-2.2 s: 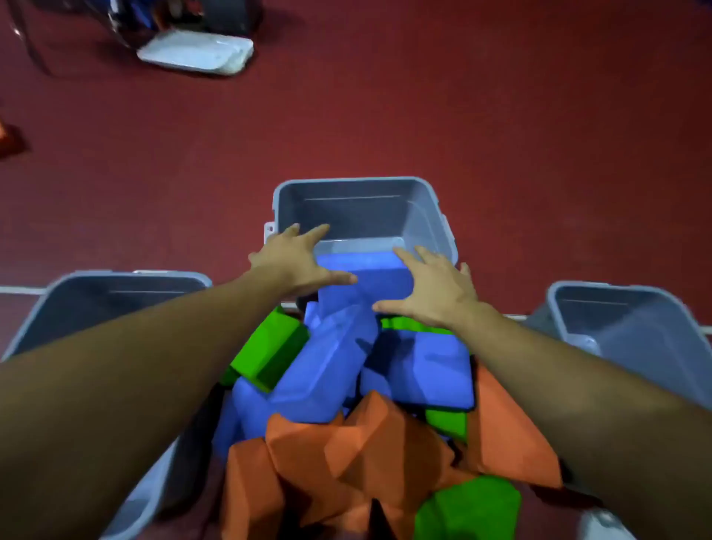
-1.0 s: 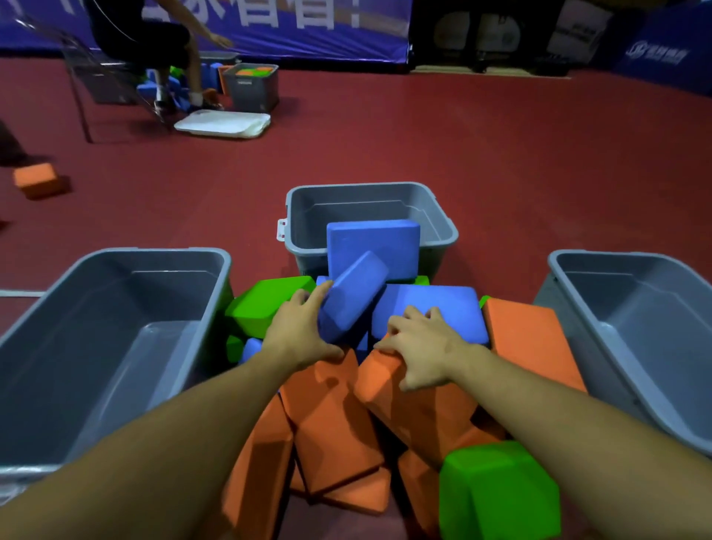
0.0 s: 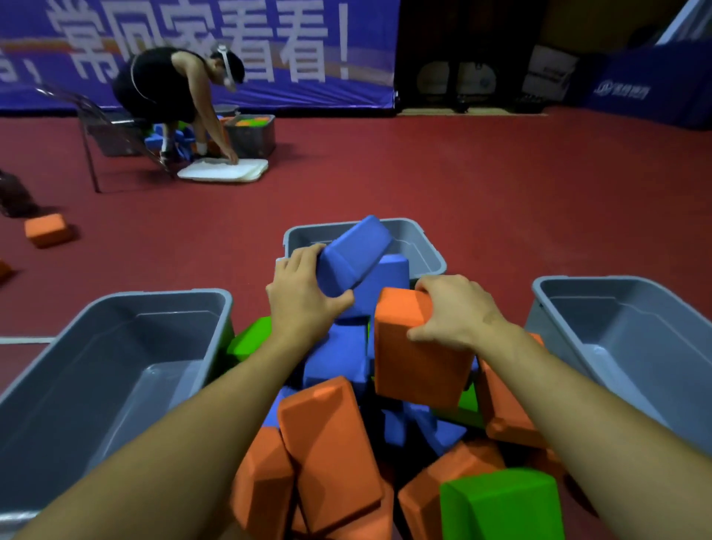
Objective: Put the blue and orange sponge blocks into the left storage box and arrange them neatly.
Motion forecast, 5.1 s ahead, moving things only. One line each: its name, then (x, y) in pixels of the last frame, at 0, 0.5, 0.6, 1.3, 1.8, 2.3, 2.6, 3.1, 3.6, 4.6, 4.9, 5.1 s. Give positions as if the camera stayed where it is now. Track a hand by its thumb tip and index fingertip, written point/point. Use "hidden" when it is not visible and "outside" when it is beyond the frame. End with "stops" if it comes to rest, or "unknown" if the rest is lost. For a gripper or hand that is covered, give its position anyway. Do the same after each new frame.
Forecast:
blue sponge block: (353, 255) (112, 258) (54, 283) (29, 401) outside (39, 520) (48, 521) (41, 531) (48, 516) (52, 519) (48, 518) (45, 511)
orange sponge block: (418, 350) (151, 299) (79, 310) (51, 410) (39, 453) (55, 478) (52, 486) (44, 495) (41, 492) (40, 494) (35, 493) (26, 492)
left hand: (349, 294)/(324, 252) (115, 298)/(79, 245) (54, 325)/(19, 271) (27, 415)/(32, 364) (7, 498)/(29, 453) (37, 524)/(55, 466) outside/(62, 471) outside/(54, 485) outside/(60, 474) outside/(59, 475) outside/(55, 471) (52, 538)/(36, 491)
right hand: (408, 337)/(421, 301) (208, 308)/(238, 253) (155, 314)/(192, 259) (107, 411)/(129, 365) (105, 447)/(120, 404) (120, 480)/(128, 442) (115, 494)/(124, 454) (111, 504)/(125, 457) (118, 500)/(126, 458) (117, 504)/(126, 458) (111, 510)/(123, 455) (120, 504)/(120, 437)

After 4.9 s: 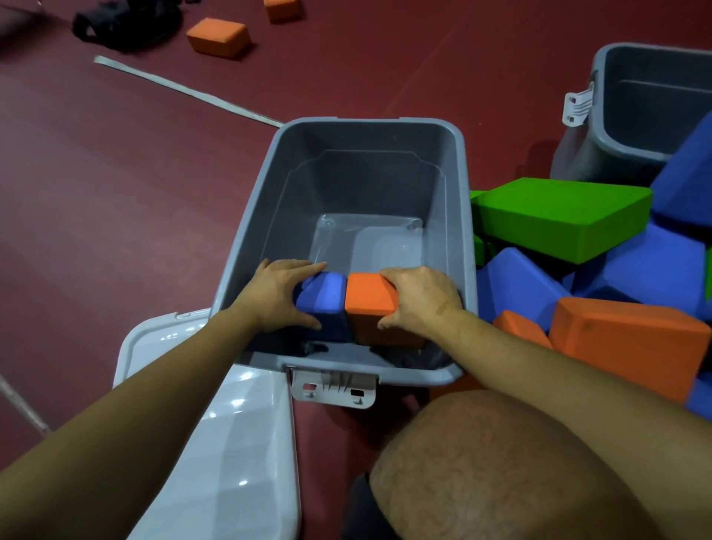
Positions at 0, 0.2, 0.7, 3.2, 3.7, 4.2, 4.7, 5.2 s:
blue sponge block: (320, 304) (324, 300) (311, 305) hidden hidden (310, 335) stops
orange sponge block: (373, 305) (381, 304) (398, 310) (399, 327) stops
orange sponge block: (521, 330) (521, 330) (521, 330) hidden (584, 414) (654, 159) (316, 205) (301, 250)
orange sponge block: (630, 347) (630, 347) (630, 347) (637, 425) outside outside (447, 178) (385, 217)
left hand: (320, 325)/(322, 262) (326, 324)/(315, 276) (345, 344)/(322, 307) unknown
right hand: (373, 327)/(381, 278) (386, 328)/(388, 261) (434, 357)/(430, 267) (680, 415)/(676, 357) outside outside (491, 224)/(528, 145) (408, 237)/(407, 177)

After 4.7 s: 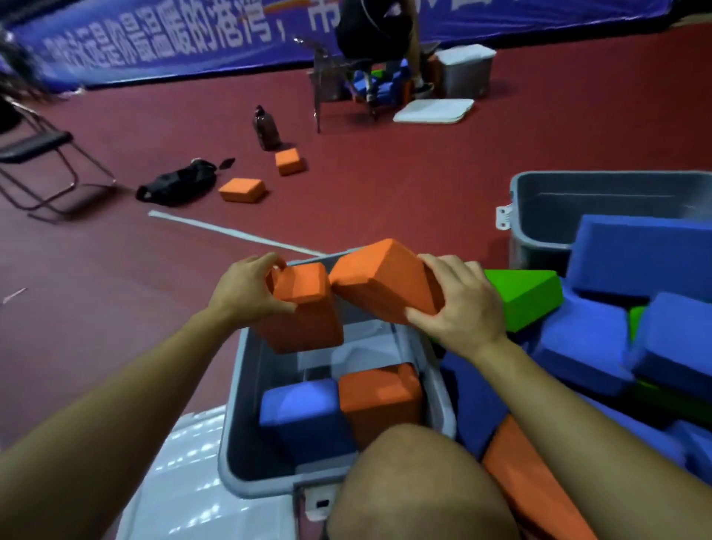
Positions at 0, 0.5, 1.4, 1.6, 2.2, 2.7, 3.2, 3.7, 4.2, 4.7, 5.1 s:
orange sponge block: (300, 308) (295, 344) (309, 363) (313, 364) (310, 366) (310, 367) (310, 367) (310, 365) (297, 370) stops
orange sponge block: (385, 282) (355, 312) (359, 353) (361, 354) (359, 356) (360, 357) (358, 356) (359, 354) hidden hidden hidden
green sponge block: (525, 296) (525, 296) (525, 296) (525, 296) (525, 296) (525, 296) (525, 296) (525, 296) (525, 296) (500, 291) (534, 278)
blue sponge block: (676, 340) (676, 340) (676, 340) (676, 340) (676, 340) (676, 340) (676, 340) (676, 340) (676, 340) (676, 340) outside
left hand: (297, 309)/(284, 270) (290, 355)/(276, 314) (304, 375)/(298, 343) (312, 376)/(301, 350) (310, 383)/(298, 352) (312, 386)/(300, 353) (310, 389)/(301, 355) (321, 379)/(305, 345) (491, 328)/(482, 278) (544, 350)/(547, 291) (545, 314)/(553, 262)
right hand: (407, 309)/(423, 259) (370, 325)/(366, 283) (370, 363)/(358, 333) (372, 364)/(360, 335) (361, 374)/(358, 339) (361, 375)/(359, 340) (361, 373)/(361, 338) (361, 360)/(366, 324) (534, 339)/(536, 287) (636, 373)/(624, 323) (660, 353)/(663, 314)

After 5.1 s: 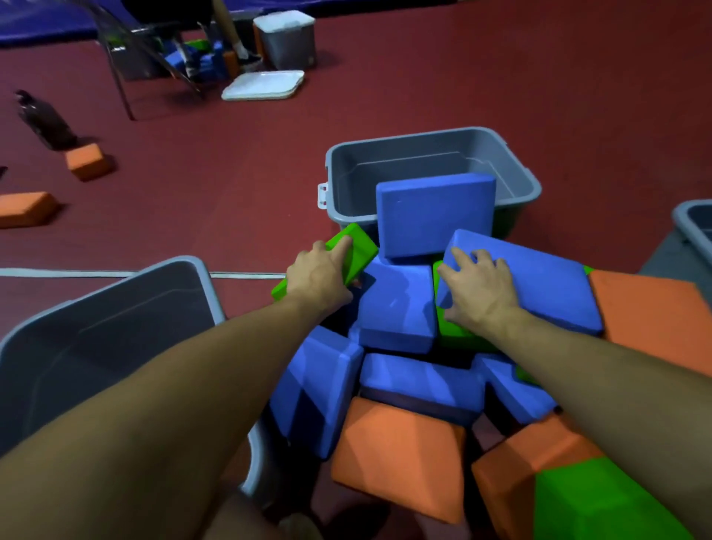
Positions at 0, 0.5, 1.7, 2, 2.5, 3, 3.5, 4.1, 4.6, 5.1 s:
green sponge block: (339, 258) (235, 235) (61, 392) (78, 394) (83, 401) (80, 403) (73, 407) (66, 429) (72, 426) (72, 426)
blue sponge block: (523, 282) (345, 198) (153, 346) (161, 357) (161, 359) (153, 367) (157, 367) (155, 385) (166, 376) (166, 376)
left hand: (348, 296)/(347, 241) (226, 264)/(182, 202) (10, 441)/(21, 379) (37, 436)/(49, 379) (43, 436)/(60, 389) (63, 429)/(68, 392) (59, 435)/(70, 394) (56, 468)/(61, 420) (99, 431)/(77, 410) (217, 371)/(207, 344)
right hand: (447, 307)/(445, 269) (345, 270)/(349, 212) (193, 338)/(162, 313) (202, 354)/(170, 333) (202, 359)/(173, 337) (164, 376)/(175, 345) (171, 384)/(172, 342) (171, 402)/(174, 358) (172, 396)/(190, 345) (308, 362)/(319, 312)

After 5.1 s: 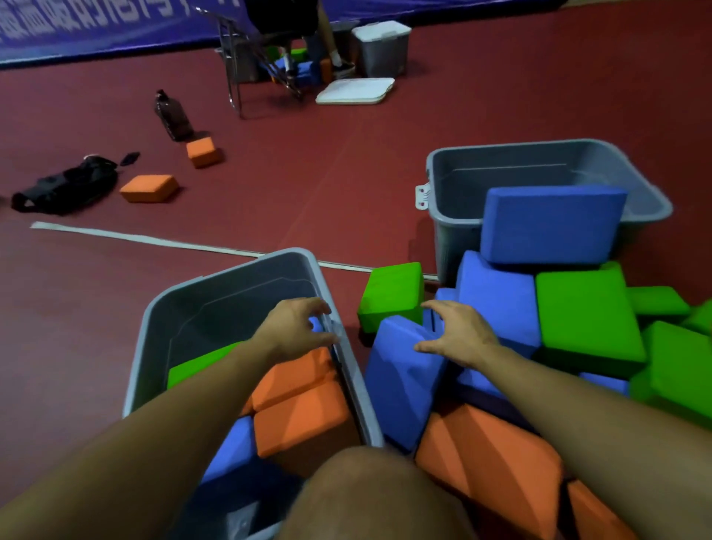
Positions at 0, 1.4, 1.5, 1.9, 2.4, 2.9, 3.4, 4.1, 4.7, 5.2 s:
blue sponge block: (402, 376) (411, 236) (380, 213) (249, 258) (265, 301) (268, 302) (204, 305) (196, 327) (208, 329) (212, 333)
green sponge block: (392, 295) (392, 295) (392, 295) (392, 295) (392, 295) (388, 277) (271, 213) (268, 295) (278, 312) (278, 317)
left hand: (338, 340)/(327, 315) (386, 244)/(368, 204) (357, 230)/(338, 185) (227, 280)/(208, 237) (250, 325)/(234, 290) (259, 325)/(240, 292) (192, 329)/(168, 292) (181, 354)/(168, 315) (192, 354)/(185, 326) (203, 353)/(199, 334)
right hand: (414, 347)/(424, 303) (478, 295)/(502, 252) (461, 302)/(483, 257) (374, 334)/(388, 283) (383, 346)/(375, 305) (381, 312)/(396, 278) (285, 250)/(295, 197) (269, 307)/(266, 273) (283, 320)/(270, 296) (277, 326)/(273, 304)

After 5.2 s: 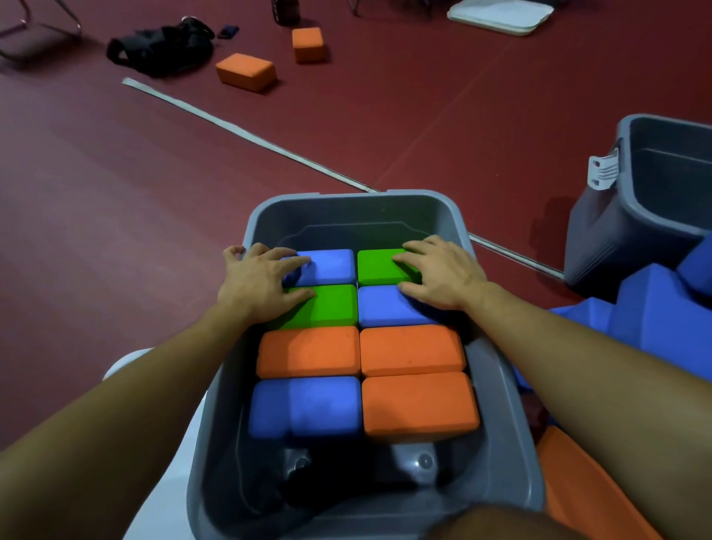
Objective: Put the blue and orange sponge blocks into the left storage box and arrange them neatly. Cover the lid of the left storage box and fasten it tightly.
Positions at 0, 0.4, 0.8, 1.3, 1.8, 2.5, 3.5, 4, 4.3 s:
blue sponge block: (323, 267) (321, 268) (304, 271) (304, 271) (304, 271) (304, 271) (304, 271) hidden hidden
green sponge block: (385, 267) (384, 267) (412, 258) (412, 258) (412, 258) (412, 258) (412, 258) hidden hidden
white plastic box lid: (165, 473) (165, 473) (165, 473) (165, 473) (165, 473) outside outside (403, 367) (411, 375)
left hand: (314, 288)/(304, 261) (315, 290)/(309, 265) (272, 261)/(270, 244) (141, 411)/(136, 389) outside/(70, 530) outside/(42, 534) outside (302, 358)/(254, 313) (303, 389)/(252, 331)
right hand: (399, 284)/(395, 255) (397, 289)/(396, 258) (329, 290)/(330, 253) outside/(51, 455) outside outside (151, 457)/(231, 238) (413, 477)/(410, 356) (428, 505)/(413, 416)

